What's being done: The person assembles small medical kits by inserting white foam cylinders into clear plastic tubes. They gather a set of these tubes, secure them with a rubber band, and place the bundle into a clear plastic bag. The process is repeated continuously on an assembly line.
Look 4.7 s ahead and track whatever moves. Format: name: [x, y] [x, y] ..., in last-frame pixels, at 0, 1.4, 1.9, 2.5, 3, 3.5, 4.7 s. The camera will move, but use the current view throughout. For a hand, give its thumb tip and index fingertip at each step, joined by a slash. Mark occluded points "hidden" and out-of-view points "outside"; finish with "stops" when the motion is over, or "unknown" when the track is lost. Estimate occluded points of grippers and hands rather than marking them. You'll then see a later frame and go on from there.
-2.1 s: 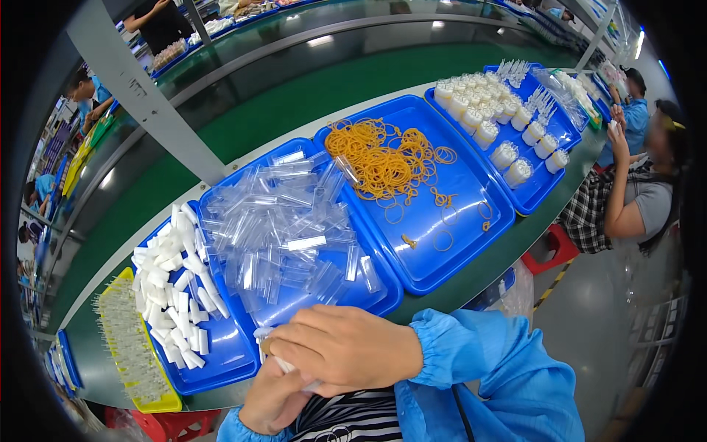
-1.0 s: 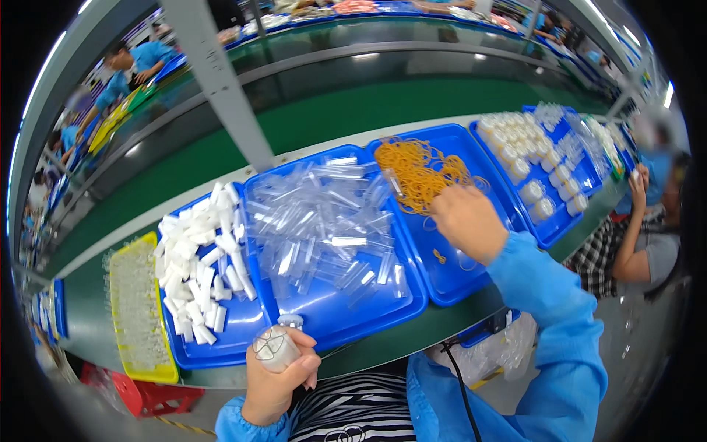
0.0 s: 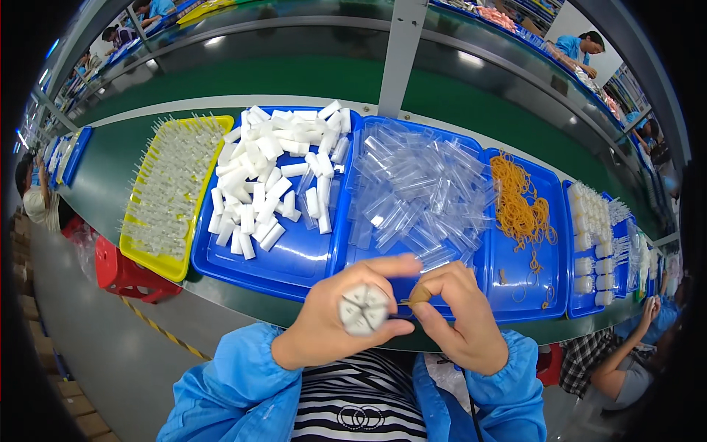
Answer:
bundle of foam-filled clear tubes: [363, 309] [320, 263] [385, 309] [362, 279] [387, 322] [394, 319] [392, 310]
yellow rubber band: [404, 303] [382, 272] [372, 286] [363, 298] [384, 324] [389, 319] [387, 304]
left hand: [405, 330]/[391, 303] [379, 279]/[361, 237] [398, 322]/[381, 229] [401, 318]/[382, 237] [378, 366]/[377, 285] [374, 357]/[373, 281] [378, 307]/[389, 275]
right hand: [417, 312]/[419, 302] [553, 277]/[511, 266] [388, 357]/[402, 261] [378, 327]/[390, 260] [392, 349]/[405, 283] [394, 351]/[407, 280] [382, 342]/[400, 273]

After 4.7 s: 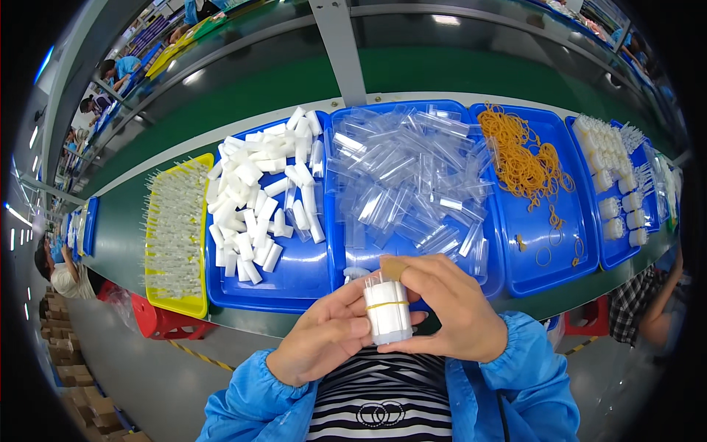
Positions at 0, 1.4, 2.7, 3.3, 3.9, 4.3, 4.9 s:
bundle of foam-filled clear tubes: [388, 312] [640, 248] [616, 246] stops
white plastic pronged holder: [356, 275] [356, 275] [362, 293] [354, 290] [282, 283] [296, 299] [329, 332]
white foam cylinder: hidden hidden hidden hidden hidden [296, 248] [349, 276]
left hand: [372, 312]/[391, 271] outside/[345, 440] [347, 329]/[336, 312] [353, 318]/[341, 295] [287, 302]/[274, 286] [297, 321]/[285, 309] [318, 356]/[315, 341]
right hand: [393, 342]/[390, 271] [636, 252]/[645, 252] [362, 318]/[354, 272] [453, 281]/[442, 267] [306, 229]/[302, 211] [296, 245]/[296, 236] [333, 249]/[344, 265]

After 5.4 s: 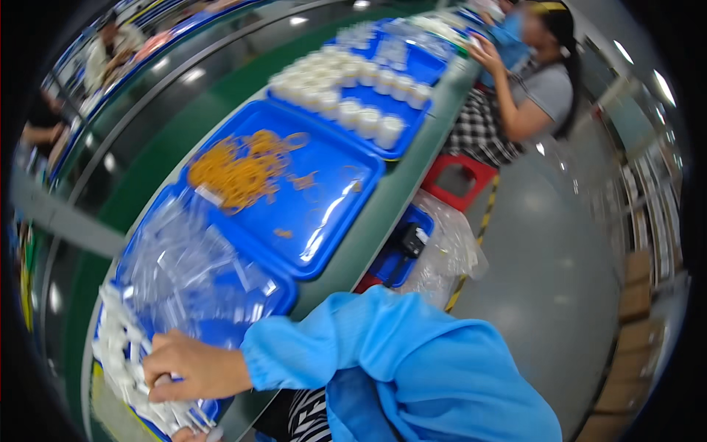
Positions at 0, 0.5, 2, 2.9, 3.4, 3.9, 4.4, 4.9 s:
white plastic pronged holder: [204, 425] hidden [202, 428] [198, 428] [198, 423] [181, 435] [173, 427] [166, 429]
white foam cylinder: hidden hidden [167, 390] [198, 421] [198, 417] hidden hidden hidden
left hand: [213, 436]/[200, 437] [197, 411]/[172, 409] outside/[220, 432] [227, 431]/[206, 432] [227, 428]/[206, 427] [203, 439]/outside [192, 434]/[178, 436] [184, 436]/[169, 436]
right hand: [161, 401]/[165, 393] [173, 395]/[177, 391] [163, 394]/[158, 382] [190, 375]/[179, 368] [162, 342]/[147, 340] [127, 383]/[101, 369] [154, 385]/[131, 374] [188, 405]/[169, 405]

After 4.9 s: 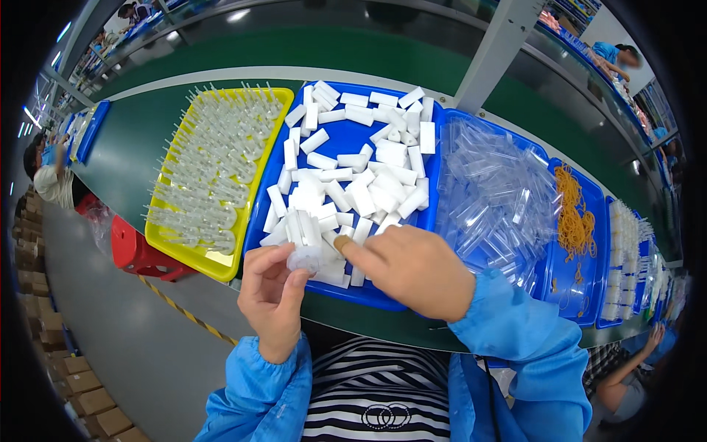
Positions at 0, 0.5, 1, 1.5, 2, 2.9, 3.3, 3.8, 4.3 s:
white plastic pronged holder: [305, 245] [397, 309] [388, 314] [348, 285] [345, 279] [367, 295] [341, 288] [339, 288] [368, 308]
white foam cylinder: hidden [430, 255] [399, 308] [355, 277] [352, 271] hidden hidden hidden hidden
white foam cylinder: hidden hidden hidden hidden [381, 223] [377, 290] [351, 279] [346, 282] hidden
left hand: [310, 272]/[291, 250] [381, 341]/[401, 333] [376, 327]/[371, 318] [347, 310]/[351, 299] [338, 306]/[346, 296] [352, 330]/[374, 318] [339, 313]/[334, 307] [338, 313]/[340, 305] [356, 346]/[375, 333]
right hand: [375, 269]/[357, 245] [433, 254]/[432, 224] [400, 316]/[402, 279] [396, 267]/[395, 260] [399, 257]/[396, 251] [391, 286]/[381, 268] [389, 265]/[375, 239] [378, 273]/[369, 262] [391, 254]/[393, 228]

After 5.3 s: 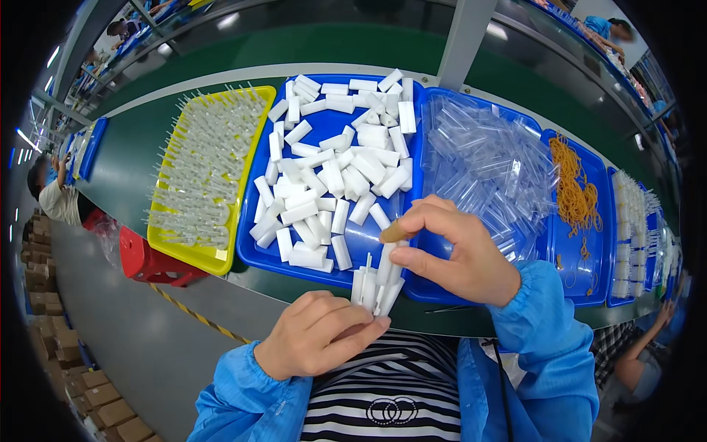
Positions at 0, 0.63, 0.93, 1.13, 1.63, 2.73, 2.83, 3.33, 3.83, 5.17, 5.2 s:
white plastic pronged holder: [374, 295] [390, 293] [414, 294] [420, 293] [413, 280] [407, 278] [410, 278] [425, 295] [406, 283] stops
white foam cylinder: [390, 263] [400, 299] hidden hidden hidden hidden hidden hidden hidden hidden hidden
clear plastic tube: hidden hidden hidden hidden hidden [440, 277] [437, 278] [436, 305] [416, 293] hidden hidden
left hand: [362, 335]/[384, 322] [377, 323]/[364, 269] [400, 318]/[405, 279] [405, 316]/[412, 283] [403, 300]/[410, 270] [407, 298]/[413, 271] [405, 301]/[410, 270] [410, 325]/[402, 293] [394, 306]/[399, 278] [405, 300]/[409, 281] [404, 300]/[406, 277]
right hand: [396, 265]/[393, 246] [413, 307]/[413, 282] [431, 319]/[435, 293] [465, 299]/[470, 276] [467, 274]/[468, 251] [443, 287]/[450, 263] [449, 280]/[458, 256] [440, 319]/[452, 289] [476, 262]/[475, 240] [436, 295]/[453, 270] [438, 290]/[453, 267]

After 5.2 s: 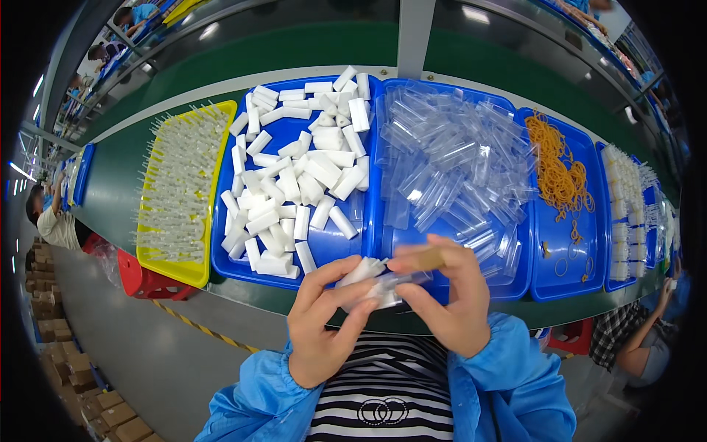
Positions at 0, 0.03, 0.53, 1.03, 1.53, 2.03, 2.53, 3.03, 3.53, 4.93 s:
white plastic pronged holder: [367, 285] [366, 283] [383, 293] [381, 295] [383, 283] [383, 284] [384, 294] [383, 287] [402, 299] [388, 288]
clear plastic tube: [395, 283] [392, 282] [398, 300] hidden hidden hidden hidden hidden hidden hidden
clear plastic tube: hidden hidden hidden hidden hidden [427, 277] [425, 300] [414, 289] [415, 307] hidden
left hand: [369, 303]/[368, 283] [368, 303]/[365, 280] [366, 321]/[353, 300] [373, 321]/[374, 285] [375, 308]/[379, 281] [382, 308]/[383, 279] [384, 311]/[383, 293] [385, 311]/[386, 284] [386, 331]/[377, 298] [387, 311]/[388, 285]
right hand: [398, 297]/[414, 270] [400, 292]/[414, 266] [406, 295]/[421, 262] [418, 314]/[421, 281] [479, 286]/[473, 266] [422, 286]/[442, 246] [407, 314]/[428, 289] [416, 290]/[431, 260] [414, 318]/[427, 277] [424, 286]/[436, 265]

